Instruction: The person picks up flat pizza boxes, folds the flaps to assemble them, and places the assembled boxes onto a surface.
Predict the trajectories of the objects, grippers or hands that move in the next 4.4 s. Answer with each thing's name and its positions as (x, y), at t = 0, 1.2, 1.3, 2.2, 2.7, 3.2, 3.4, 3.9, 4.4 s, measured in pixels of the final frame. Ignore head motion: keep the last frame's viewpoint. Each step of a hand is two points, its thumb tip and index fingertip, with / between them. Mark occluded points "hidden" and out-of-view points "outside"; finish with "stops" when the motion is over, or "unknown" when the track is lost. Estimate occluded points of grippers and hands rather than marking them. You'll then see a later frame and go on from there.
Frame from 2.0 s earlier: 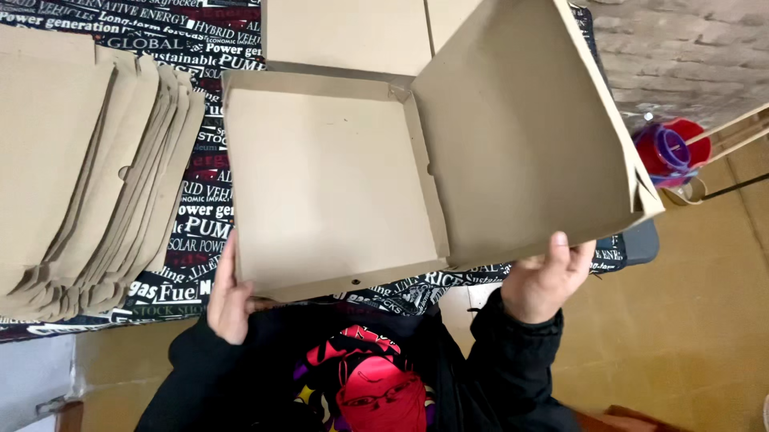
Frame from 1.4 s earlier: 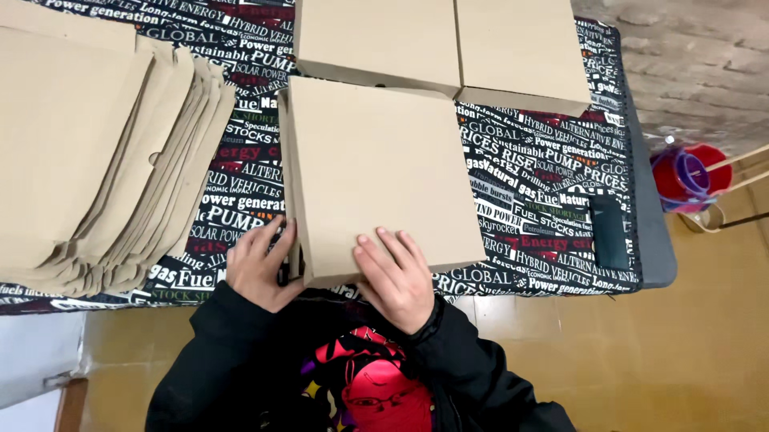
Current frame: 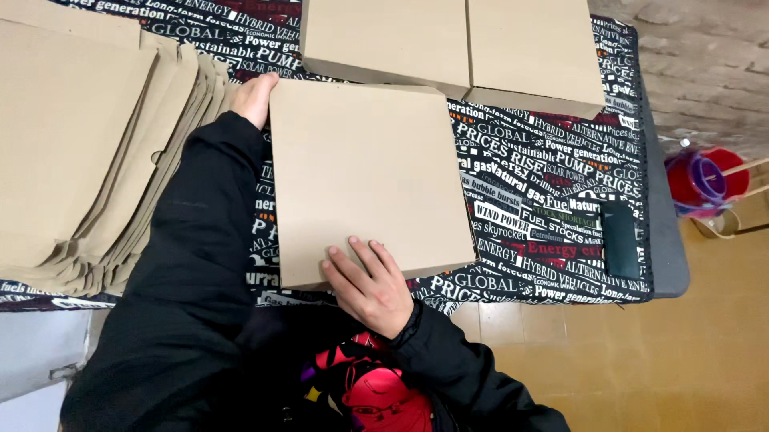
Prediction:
brown cardboard pizza box: (368, 182) (397, 167) (399, 160) (384, 152) (375, 156) (438, 134) (528, 84) (578, 30) (580, 21)
left hand: (273, 72)/(271, 97) (332, 283)/(301, 229) (331, 276)/(301, 224) (331, 266)/(299, 218) (319, 263)/(288, 215) (355, 259)/(334, 227) (422, 188)/(411, 147) (498, 111)/(493, 62) (512, 91)/(500, 48)
right hand: (339, 280)/(328, 266) (482, 243)/(473, 226) (479, 245)/(470, 225) (465, 246)/(469, 219) (483, 249)/(472, 227) (517, 251)/(521, 227) (571, 208)/(585, 189) (573, 161)/(605, 154) (562, 165)/(571, 152)

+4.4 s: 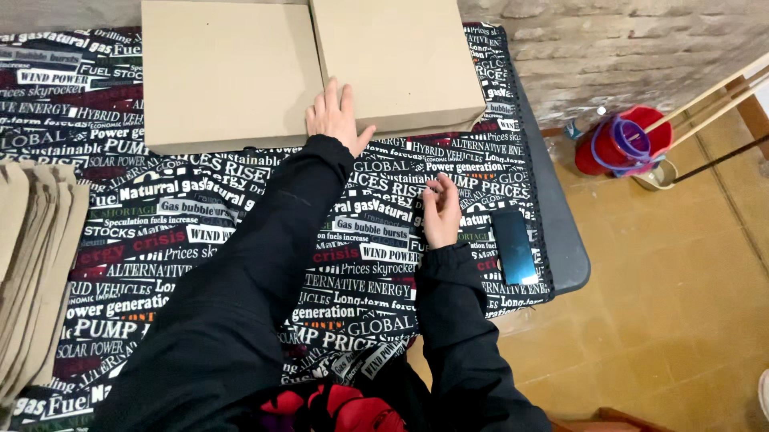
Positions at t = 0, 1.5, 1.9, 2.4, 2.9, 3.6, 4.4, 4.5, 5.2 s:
brown cardboard pizza box: (396, 60) (325, 156) stops
cardboard pizza box base: hidden outside outside outside (181, 320) (285, 267) (270, 265) (248, 273) (257, 287)
left hand: (372, 126)/(346, 89) outside outside outside outside (202, 375)/(195, 376) (204, 351)/(198, 351) (163, 346)/(149, 345) (203, 389)/(189, 386)
right hand: (430, 191)/(440, 174) (370, 239)/(369, 224) (368, 245)/(366, 234) (317, 322)/(322, 290) (285, 378)/(280, 360) (325, 353)/(332, 347) (330, 376)/(333, 345) (349, 373)/(348, 348) (267, 391)/(269, 357)

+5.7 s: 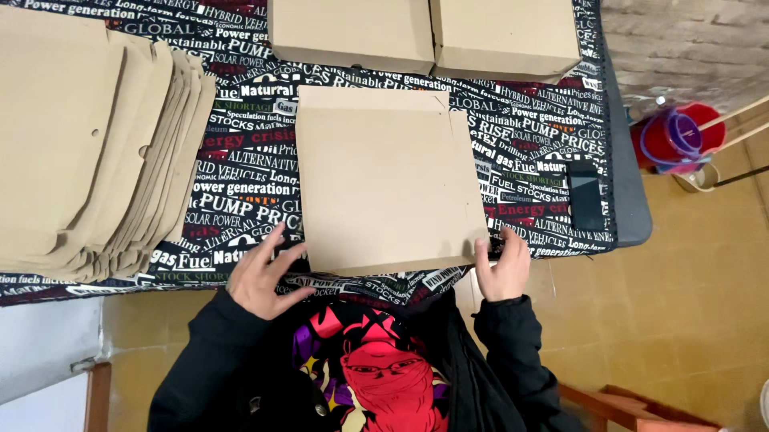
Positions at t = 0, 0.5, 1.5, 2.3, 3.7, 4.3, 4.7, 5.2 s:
cardboard pizza box base: (390, 178) (380, 163) (359, 134) (360, 79) stops
cardboard pizza box lid: (50, 126) (50, 126) (50, 126) outside outside (107, 178) (317, 218) (333, 212)
left hand: (314, 285)/(301, 244) (314, 258)/(310, 256) (302, 212)/(296, 194) (61, 215)/(58, 219) (138, 291)/(94, 282) (130, 326)/(122, 326) (213, 331)/(217, 327) (211, 329)/(214, 324)
right hand: (481, 242)/(503, 225) (472, 230)/(476, 219) (443, 186)/(447, 168) (401, 221)/(402, 203) (151, 271)/(149, 258) (421, 143)/(432, 123) (475, 138)/(454, 119) (474, 145)/(449, 131)

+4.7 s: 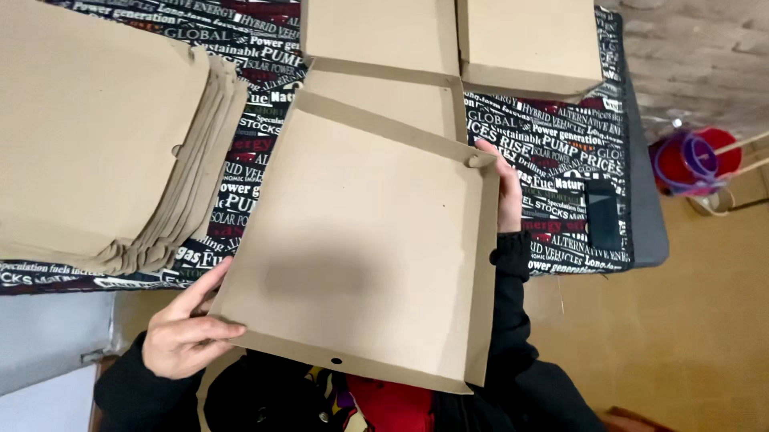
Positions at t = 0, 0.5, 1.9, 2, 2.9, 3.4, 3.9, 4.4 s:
cardboard pizza box base: (390, 98) (390, 98) (395, 160) (401, 166) (397, 161) (396, 156) (414, 170) (411, 174)
cardboard pizza box lid: (361, 240) (361, 237) (615, 167) (607, 160) (589, 147) (489, 108) (415, 159) (410, 163)
left hand: (237, 338)/(241, 334) (234, 336)/(238, 331) (311, 236)/(310, 232) (309, 243)/(311, 239) (320, 229)/(312, 227) (343, 234)/(335, 227) (326, 231)/(302, 181) (335, 254)/(319, 194)
right hand: (499, 161)/(477, 140) (496, 166)/(471, 152) (723, 252)/(740, 238) (713, 246)/(727, 232) (696, 223)/(706, 202) (478, 203)/(502, 173) (331, 231)/(320, 212) (466, 213)/(478, 192)

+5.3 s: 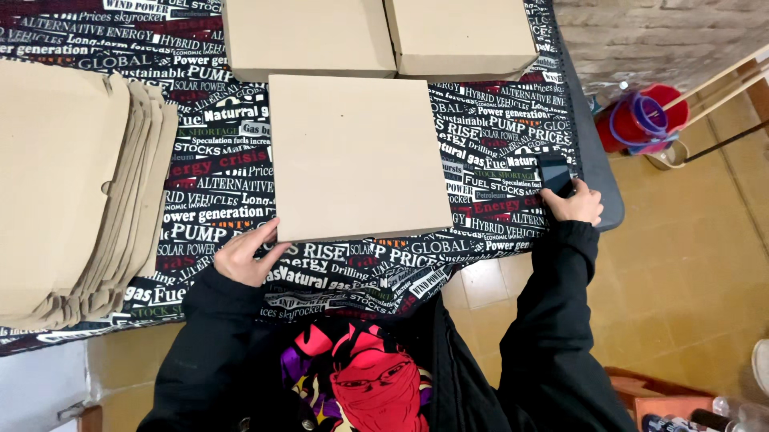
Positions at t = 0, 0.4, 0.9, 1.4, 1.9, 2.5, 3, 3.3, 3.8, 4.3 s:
cardboard pizza box lid: (357, 156) (357, 157) (355, 153) (353, 158) (341, 155) (343, 155) (345, 151) (355, 149) (358, 152) (362, 154)
left hand: (286, 241)/(276, 220) (286, 240)/(273, 217) (286, 238)/(279, 222) (284, 253)/(273, 225) (258, 244)/(256, 236) (264, 242)/(265, 234) (279, 233)/(252, 212) (295, 240)/(288, 200) (276, 239)/(274, 204) (277, 233)/(293, 243)
right hand: (545, 194)/(573, 182) (468, 217)/(489, 196) (432, 230)/(440, 210) (433, 229)/(438, 211) (430, 228)/(434, 210) (431, 227)/(435, 209) (430, 231)/(447, 194) (428, 234)/(447, 197) (458, 217)/(460, 200) (458, 205)/(462, 190)

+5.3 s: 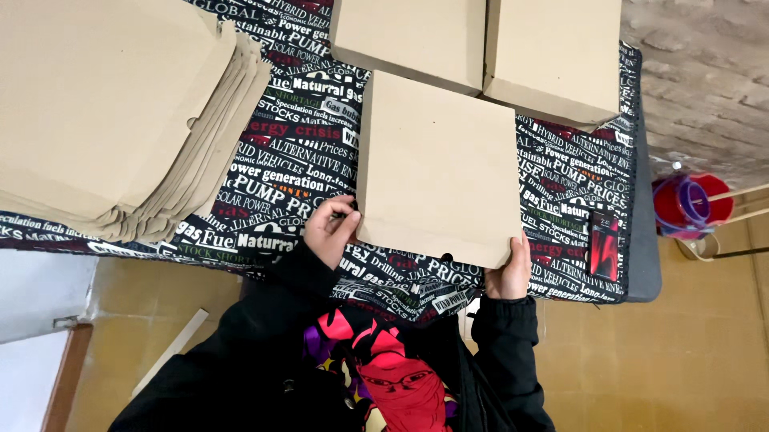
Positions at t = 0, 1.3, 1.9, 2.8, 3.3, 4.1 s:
cardboard pizza box base: (439, 172) (417, 67) (426, 20) (418, 22) stops
cardboard pizza box lid: (441, 164) (418, 56) (428, 8) (419, 9) stops
flat cardboard pizza box blank: (99, 106) (99, 106) (99, 106) (39, 84) (79, 78) (352, 204)
left hand: (356, 215)/(349, 213) (331, 123)/(319, 77) (366, 46)/(346, 8) (164, 189)/(138, 168) (108, 167)/(110, 173) (294, 333)/(291, 317)
right hand: (516, 237)/(520, 223) (464, 155)/(495, 118) (442, 169)/(450, 147) (445, 167)/(444, 154) (592, 234)/(613, 228) (588, 250)/(618, 246)

